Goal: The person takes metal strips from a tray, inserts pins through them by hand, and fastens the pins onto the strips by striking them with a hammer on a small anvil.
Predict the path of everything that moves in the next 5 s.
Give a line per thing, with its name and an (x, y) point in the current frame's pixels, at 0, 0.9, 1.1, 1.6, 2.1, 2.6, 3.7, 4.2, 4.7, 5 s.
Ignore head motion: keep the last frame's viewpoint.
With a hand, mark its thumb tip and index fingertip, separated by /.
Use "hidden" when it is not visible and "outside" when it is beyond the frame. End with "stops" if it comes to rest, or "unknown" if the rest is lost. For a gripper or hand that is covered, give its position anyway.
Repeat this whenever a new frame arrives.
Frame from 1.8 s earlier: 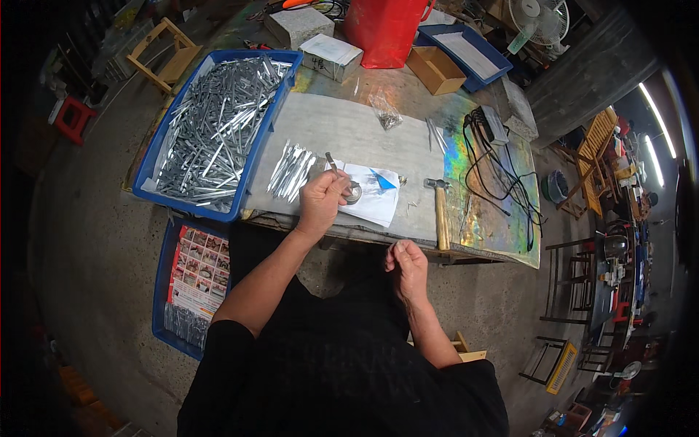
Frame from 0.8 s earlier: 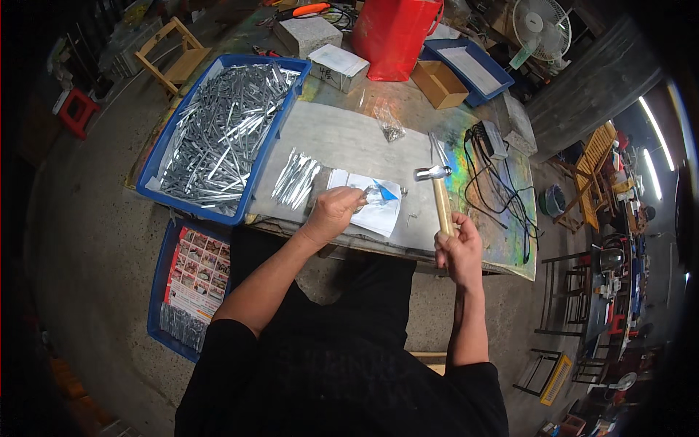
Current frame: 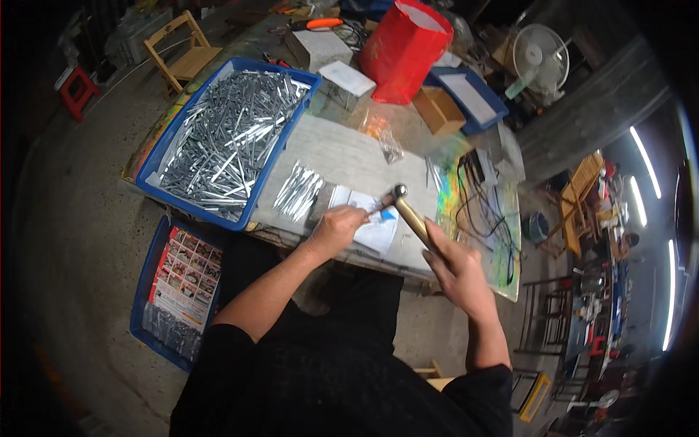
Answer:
wooden-handled ball-peen hammer: (414, 221) (448, 206) (422, 214) (439, 235) (432, 234) stops
flat metal strip: (370, 212) (368, 212) (368, 211) (365, 206) (334, 185) (315, 183) hidden hidden hidden hidden
left hand: (365, 220)/(361, 219) (366, 217)/(363, 215) (365, 217)/(362, 215) (362, 211)/(361, 207) (348, 191)/(351, 198) (327, 188)/(330, 194) (289, 188)/(281, 189) (239, 193)/(232, 190) (232, 197)/(229, 196) (236, 179)/(234, 179)
right hand: (430, 252)/(430, 218) (463, 253)/(475, 216) (438, 254)/(442, 219) (438, 252)/(443, 232) (432, 244)/(432, 233) (442, 250)/(446, 242) (438, 259)/(440, 252) (433, 259)/(434, 251) stops

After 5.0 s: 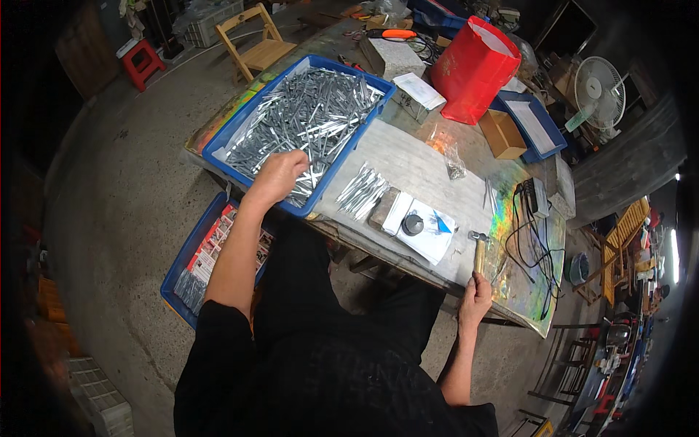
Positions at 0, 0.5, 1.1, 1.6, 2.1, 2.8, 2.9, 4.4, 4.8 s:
flat metal strip: hidden (391, 242) (396, 249) (398, 256) (400, 261) (406, 266) (405, 267) (390, 247) (391, 247)
left hand: (306, 170)/(303, 169) (394, 236)/(397, 234) (402, 258)/(403, 259) (403, 264)/(401, 268) (405, 269)/(406, 269) (409, 278)/(408, 280) (408, 278)/(408, 280) (398, 252)/(399, 253) (399, 252)/(400, 253)
right hand: (474, 279)/(475, 272) (408, 273)/(400, 269) (451, 263)/(450, 260) (460, 250)/(462, 250) (462, 258)/(459, 259) (417, 277)/(415, 285) (416, 277)/(415, 286) (412, 272)/(408, 282) (413, 268)/(411, 279)

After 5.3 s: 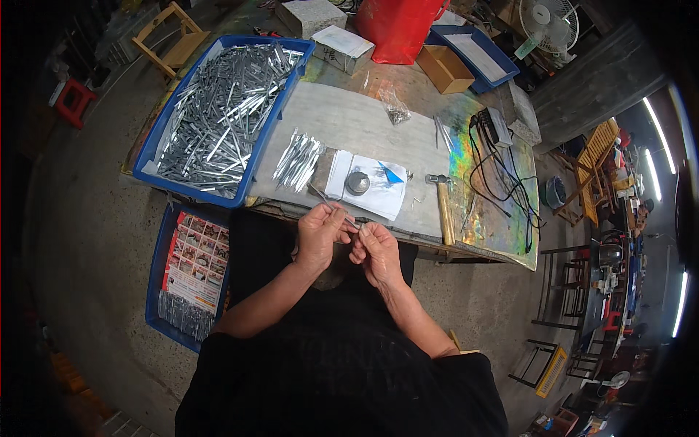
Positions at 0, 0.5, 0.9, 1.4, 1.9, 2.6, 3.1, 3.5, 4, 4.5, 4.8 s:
wooden-handled ball-peen hammer: (443, 205) (443, 205) (443, 205) (443, 205) (443, 203) (430, 182) (414, 183) (532, 162) (487, 158) (452, 187) (452, 200)
flat metal strip: (333, 206) (323, 178) (340, 163) (343, 162) (367, 175) (371, 175) (374, 174) (374, 175) (372, 176) (372, 173) (352, 151)
left hand: (341, 209)/(345, 211) (337, 179)/(340, 182) (352, 169)/(353, 175) (354, 169)/(356, 175) (365, 180)/(361, 179) (368, 180)/(363, 180) (371, 180)/(367, 178) (368, 180)/(366, 181) (369, 182)/(365, 181) (369, 180)/(366, 177) (363, 164)/(363, 168)
right hand: (366, 225)/(365, 235) (379, 227)/(373, 238) (387, 234)/(381, 245) (407, 237)/(400, 245) (440, 219)/(452, 210) (439, 219)/(446, 180) (449, 216)/(452, 176) (501, 204)/(520, 159) (486, 209)/(500, 163) (458, 220)/(463, 190) (452, 220)/(455, 201)

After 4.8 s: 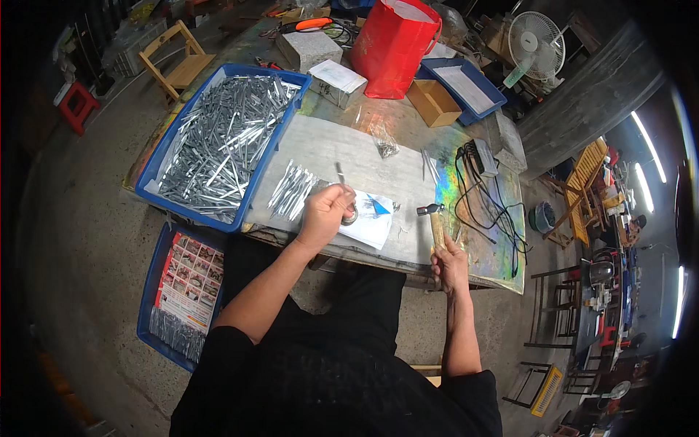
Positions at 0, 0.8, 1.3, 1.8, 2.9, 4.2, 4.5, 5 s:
flat metal strip: (343, 184) (288, 171) hidden hidden hidden hidden hidden hidden
left hand: (352, 195)/(352, 200) (296, 181)/(299, 188) (292, 201)/(291, 202) (259, 179)/(256, 179) (226, 178)/(231, 176) (351, 256)/(352, 254) (346, 249)/(349, 250) (347, 250)/(348, 252)
right hand: (437, 248)/(441, 230) (432, 246)/(441, 233) (434, 253)/(444, 238) (435, 255)/(442, 241) (424, 256)/(430, 242) (351, 276)/(348, 278) (411, 232)/(412, 231) (412, 232)/(411, 230)

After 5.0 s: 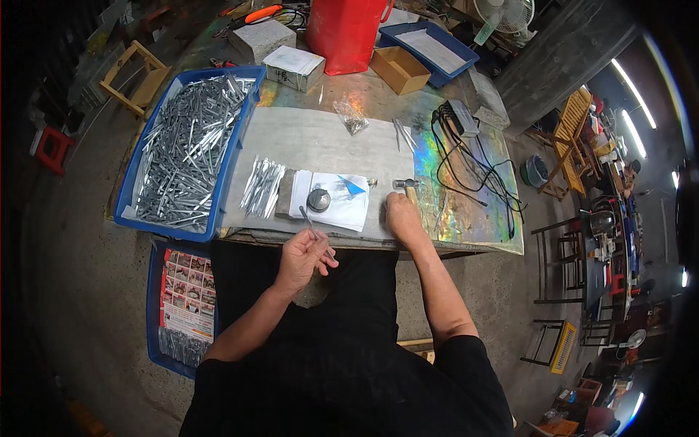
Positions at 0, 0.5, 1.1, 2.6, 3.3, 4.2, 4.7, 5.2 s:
wooden-handled ball-peen hammer: (412, 197) (412, 197) (412, 197) (412, 205) (423, 191) (466, 160) (390, 173) (364, 189)
flat metal strip: (317, 233) (312, 224) (307, 230) (306, 181) (329, 190) (333, 188) stops
left hand: (325, 238)/(328, 240) (323, 233)/(328, 233) (316, 234)/(322, 234) (317, 187)/(320, 191) (331, 195)/(326, 194) stops
right hand: (395, 207)/(394, 205) (360, 239)/(357, 236) (337, 250)/(343, 242) (416, 222)/(423, 211) (423, 207)/(425, 205) (455, 216)/(470, 165) (419, 219)/(415, 173) (408, 227)/(392, 194)

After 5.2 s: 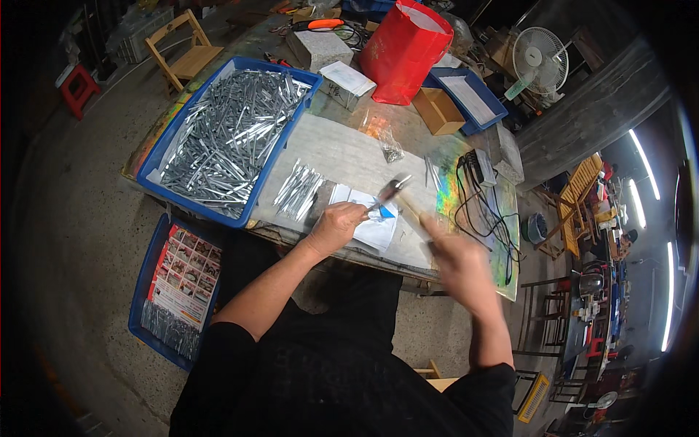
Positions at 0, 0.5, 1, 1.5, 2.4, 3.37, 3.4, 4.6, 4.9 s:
wooden-handled ball-peen hammer: (413, 213) (447, 227) (432, 232) stops
flat metal strip: (370, 209) (368, 206) (330, 184) (298, 173) hidden hidden hidden hidden hidden
left hand: (364, 216)/(363, 213) (364, 212)/(362, 210) (343, 189)/(345, 194) (306, 187)/(305, 190) (295, 197)/(290, 194) (238, 168)/(239, 166) (239, 165)/(240, 163) (343, 254)/(346, 247) (345, 253)/(344, 249)
right hand: (437, 253)/(430, 223) (445, 250)/(450, 228) (431, 243)/(433, 231) (438, 250)/(444, 240) (432, 255)/(434, 245) (421, 257)/(422, 249) (420, 257)/(421, 248) (410, 241)/(408, 241) (406, 227)/(408, 229)

